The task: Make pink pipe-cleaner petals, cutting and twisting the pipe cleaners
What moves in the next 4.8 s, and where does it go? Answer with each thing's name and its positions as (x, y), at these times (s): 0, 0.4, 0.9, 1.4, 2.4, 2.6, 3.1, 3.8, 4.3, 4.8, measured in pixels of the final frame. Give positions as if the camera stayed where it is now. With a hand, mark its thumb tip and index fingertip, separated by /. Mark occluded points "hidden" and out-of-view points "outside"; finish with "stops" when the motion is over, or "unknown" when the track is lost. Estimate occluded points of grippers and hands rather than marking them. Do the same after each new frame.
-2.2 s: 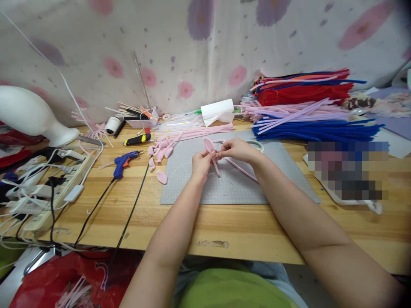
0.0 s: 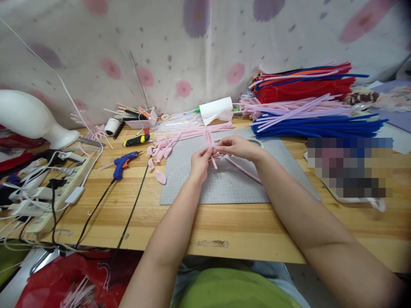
left hand: (214, 146)/(215, 149) (218, 149)/(216, 150) (214, 147)/(212, 149) (211, 148)/(207, 151) (214, 150)/(211, 150) (210, 149)/(208, 148) (214, 150)/(212, 151) (210, 147)/(208, 144) (211, 148)/(208, 146) (219, 154)/(220, 157)
right hand: (215, 150)/(219, 153) (217, 150)/(220, 153) (217, 147)/(222, 150) (214, 148)/(220, 152) (212, 145)/(214, 140) (215, 148)/(214, 140) (212, 149)/(211, 152) stops

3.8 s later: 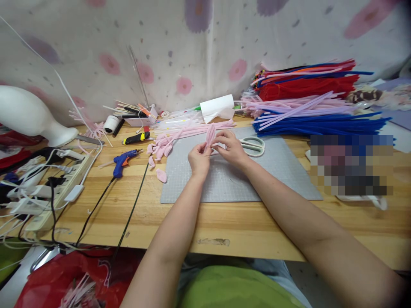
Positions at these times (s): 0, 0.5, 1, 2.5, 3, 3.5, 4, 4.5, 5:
pink pipe-cleaner petal: (211, 138) (211, 139) (214, 147) (215, 141) (217, 139) (208, 141) (206, 141) (217, 146) (216, 148)
left hand: (211, 145)/(209, 142) (212, 146)/(209, 145) (220, 152)/(221, 155) (211, 145)/(208, 146) (217, 147)/(217, 146) (213, 145)/(215, 148) (210, 147)/(208, 149) (220, 151)/(219, 152) (214, 151)/(215, 155)
right hand: (213, 145)/(211, 146) (214, 145)/(212, 148) (213, 147)/(212, 148) (212, 144)/(217, 141) (213, 144)/(218, 140) (213, 144)/(213, 144) (211, 147)/(214, 150) (213, 146)/(217, 144) (211, 148)/(215, 146)

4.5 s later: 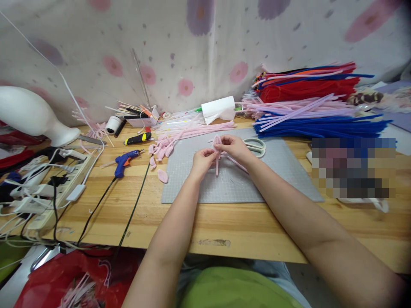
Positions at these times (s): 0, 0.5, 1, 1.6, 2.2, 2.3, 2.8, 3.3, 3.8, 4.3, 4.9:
pink pipe-cleaner petal: (218, 147) (216, 149) (217, 148) (218, 145) (216, 146) (214, 146) (214, 145) (212, 147) (215, 149) (216, 151) (205, 143)
left hand: (221, 151)/(219, 153) (215, 152)/(216, 156) (217, 150)/(216, 155) (220, 146)/(216, 148) (216, 149)/(213, 151) (214, 148)/(211, 150) (214, 148)/(212, 149) (214, 150)/(213, 153) (220, 148)/(217, 152) (218, 152)/(219, 154) (208, 141)/(208, 145)
right hand: (214, 147)/(217, 145) (212, 148)/(216, 147) (214, 147)/(217, 146) (215, 143)/(219, 140) (211, 146)/(209, 142) (211, 146)/(209, 142) (213, 146)/(211, 145) (213, 146)/(210, 145) (217, 139)/(215, 143) (220, 140)/(219, 140) (211, 146)/(213, 149)

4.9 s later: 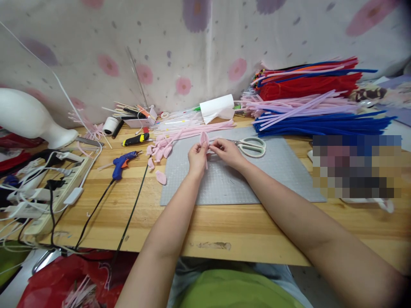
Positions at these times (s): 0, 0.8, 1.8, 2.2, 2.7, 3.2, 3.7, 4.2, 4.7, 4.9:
pink pipe-cleaner petal: (204, 143) (211, 141) (215, 139) (220, 141) (222, 144) (221, 144) (217, 142) (223, 139) stops
left hand: (207, 141)/(207, 145) (212, 146)/(210, 146) (212, 145)/(213, 147) (216, 147)/(216, 150) (216, 153)/(215, 153) (215, 152)/(213, 155) (213, 150)/(214, 153) (217, 148)/(216, 144) (214, 146)/(211, 142) (214, 146)/(214, 144)
right hand: (210, 147)/(213, 149) (213, 148)/(214, 151) (214, 146)/(217, 150) (214, 144)/(217, 145) (214, 149)/(217, 149) (213, 150)/(215, 148) (213, 148)/(218, 138) (216, 143)/(225, 136) stops

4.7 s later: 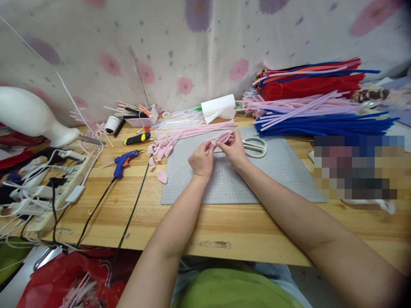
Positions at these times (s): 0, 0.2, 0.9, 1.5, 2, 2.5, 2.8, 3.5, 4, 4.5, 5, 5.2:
pink pipe-cleaner petal: (222, 139) (223, 138) (222, 140) (219, 141) (216, 142) (221, 139) (219, 139) (218, 141) (219, 146) (217, 149) stops
left hand: (214, 145)/(212, 142) (215, 145)/(215, 144) (215, 146)/(217, 144) (219, 147)/(219, 151) (217, 151)/(219, 153) (221, 149)/(217, 147) (218, 148)/(217, 149) (217, 144)/(219, 149) (223, 152)/(220, 156) (223, 153)/(221, 156) (222, 148)/(221, 152) (220, 147)/(220, 149)
right hand: (215, 142)/(226, 136) (216, 141)/(226, 135) (216, 143)/(226, 136) (216, 144)/(220, 141) (215, 146)/(219, 143) (218, 141)/(226, 141) (216, 143)/(224, 142) (216, 143)/(222, 142) stops

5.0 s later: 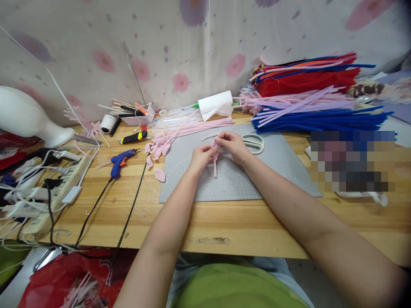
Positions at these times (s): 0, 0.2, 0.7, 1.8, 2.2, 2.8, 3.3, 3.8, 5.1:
pink pipe-cleaner petal: (216, 148) (215, 149) (215, 148) (207, 141) (208, 145) stops
left hand: (220, 146)/(219, 150) (218, 144)/(218, 147) (221, 147)/(219, 149) (210, 140)/(211, 142) (207, 146)/(207, 146) (209, 146)/(208, 143) (208, 147)/(209, 145) (210, 143)/(211, 143) (212, 147)/(212, 146)
right hand: (214, 139)/(218, 142) (215, 139)/(217, 142) (213, 141)/(216, 143) (208, 145)/(208, 150) (214, 143)/(215, 150) (212, 144)/(212, 147) stops

